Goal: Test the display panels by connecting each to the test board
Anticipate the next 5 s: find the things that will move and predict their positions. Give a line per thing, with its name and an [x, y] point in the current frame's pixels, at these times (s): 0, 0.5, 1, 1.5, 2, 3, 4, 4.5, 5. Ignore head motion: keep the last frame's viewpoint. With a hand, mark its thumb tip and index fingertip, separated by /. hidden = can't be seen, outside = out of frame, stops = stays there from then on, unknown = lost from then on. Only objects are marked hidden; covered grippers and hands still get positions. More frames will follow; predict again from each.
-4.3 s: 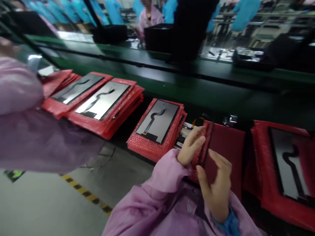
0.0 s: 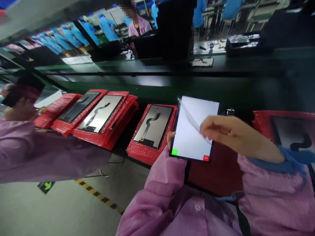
display panel with flex cable: [195, 128] [194, 129] [193, 129] [192, 127] [196, 128] [196, 133] [216, 150] [218, 151] [236, 160]
clear protective film: [193, 119] [208, 126] [213, 140] [217, 152] hidden hidden hidden hidden hidden
right hand: [202, 133]/[204, 139] [220, 100]/[221, 106] [220, 123]/[210, 114] [241, 112]/[245, 117] [216, 109]/[217, 104] [224, 135]/[225, 122] [232, 141]/[219, 125] [230, 142]/[227, 128] [264, 162]/[274, 148]

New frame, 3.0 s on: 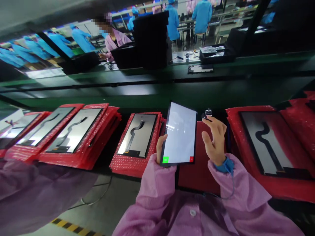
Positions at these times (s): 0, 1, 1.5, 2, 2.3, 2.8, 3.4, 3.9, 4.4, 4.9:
display panel with flex cable: [179, 134] [198, 147] [200, 148] [217, 153] [204, 150] stops
orange test-board ribbon cable: hidden [165, 131] [165, 131] [165, 131] [165, 131] [179, 132] hidden hidden hidden [177, 121]
left hand: [166, 133]/[174, 133] [176, 156]/[180, 149] [182, 158]/[182, 148] [187, 165]/[188, 151] [181, 164]/[188, 151] [178, 129]/[181, 127] [183, 139]/[182, 143] [183, 139]/[182, 143] [183, 135]/[181, 141] [195, 172]/[190, 154]
right hand: [202, 132]/[201, 120] [208, 136]/[197, 123] [206, 137]/[204, 125] [236, 150]/[243, 136] [218, 150]/[222, 141] [186, 138]/[186, 139] [186, 143]/[188, 145] [185, 142]/[188, 145] [185, 141]/[187, 145] [214, 122]/[213, 122]

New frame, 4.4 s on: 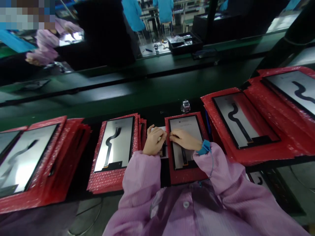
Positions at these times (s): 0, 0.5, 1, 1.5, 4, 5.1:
display panel with flex cable: [186, 141] [188, 141] [193, 138] [115, 143] stops
red bubble-wrap sleeve: [187, 148] [188, 147] [192, 143] [116, 151] stops
left hand: [165, 132]/[165, 138] [185, 164]/[176, 149] [181, 163]/[162, 149] [105, 157]/[101, 154] [225, 152]/[228, 147] unknown
right hand: [169, 137]/[171, 141] [193, 112]/[193, 112] [207, 102]/[208, 107] [174, 128]/[172, 128] [233, 157]/[237, 147] unknown

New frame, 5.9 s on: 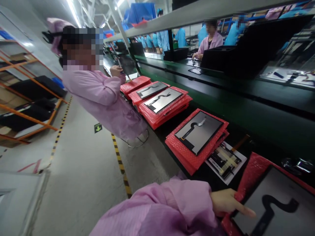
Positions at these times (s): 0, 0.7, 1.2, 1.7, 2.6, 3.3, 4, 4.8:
display panel with flex cable: [276, 206] [262, 210] [260, 207] stops
red bubble-wrap sleeve: [266, 203] [258, 211] [258, 206] stops
blue marker pen: outside outside [314, 219] [243, 211] hidden outside hidden hidden
left hand: [264, 223]/[251, 212] [232, 217]/[238, 201] [234, 222]/[238, 200] [244, 227]/[246, 235] [219, 191]/[216, 197] [222, 195]/[220, 198] [220, 194]/[219, 198] [241, 235]/outside

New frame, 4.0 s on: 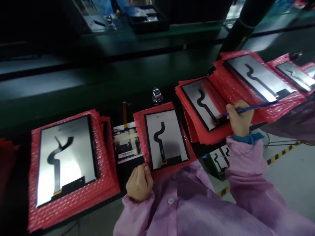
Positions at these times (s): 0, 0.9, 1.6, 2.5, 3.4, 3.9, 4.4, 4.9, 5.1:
blue marker pen: [249, 109] [221, 142] [185, 159] hidden [186, 113] stops
left hand: [146, 167]/[149, 167] [161, 180]/[167, 172] [169, 181]/[171, 165] [131, 117]/[123, 108] [125, 112]/[115, 106] [123, 110]/[130, 113] [135, 123]/[139, 126] [138, 134]/[142, 139] [140, 134]/[143, 139]
right hand: [227, 105]/[233, 114] [205, 143]/[208, 150] [172, 159]/[162, 168] [165, 119]/[167, 107] [151, 143]/[149, 116] [149, 132]/[152, 142] [144, 139]/[155, 141] [144, 136]/[150, 139] [145, 136]/[150, 140]

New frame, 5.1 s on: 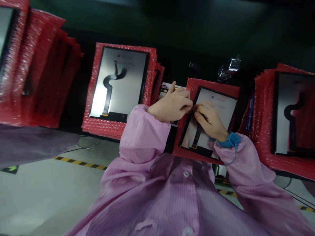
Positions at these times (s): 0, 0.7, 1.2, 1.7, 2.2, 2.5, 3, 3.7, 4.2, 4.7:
display panel with flex cable: [209, 123] [209, 123] [209, 123] [209, 123] [209, 123] [209, 123] [209, 123] [209, 123] [178, 116] [175, 106]
left hand: [188, 106]/[188, 113] [190, 107]/[189, 113] [191, 108]/[187, 113] [193, 110]/[190, 114] [192, 104]/[190, 103] [172, 123]/[174, 119] [175, 125]/[180, 113] [186, 138]/[193, 127] [170, 103]/[185, 99] [158, 101]/[173, 105]
right hand: [195, 112]/[196, 119] [195, 112]/[194, 118] [194, 112]/[196, 119] [195, 113]/[196, 119] [204, 114]/[199, 113] [222, 135]/[224, 126] [221, 142]/[224, 134] [234, 143]/[241, 131] [198, 148]/[203, 119] [196, 136]/[206, 116]

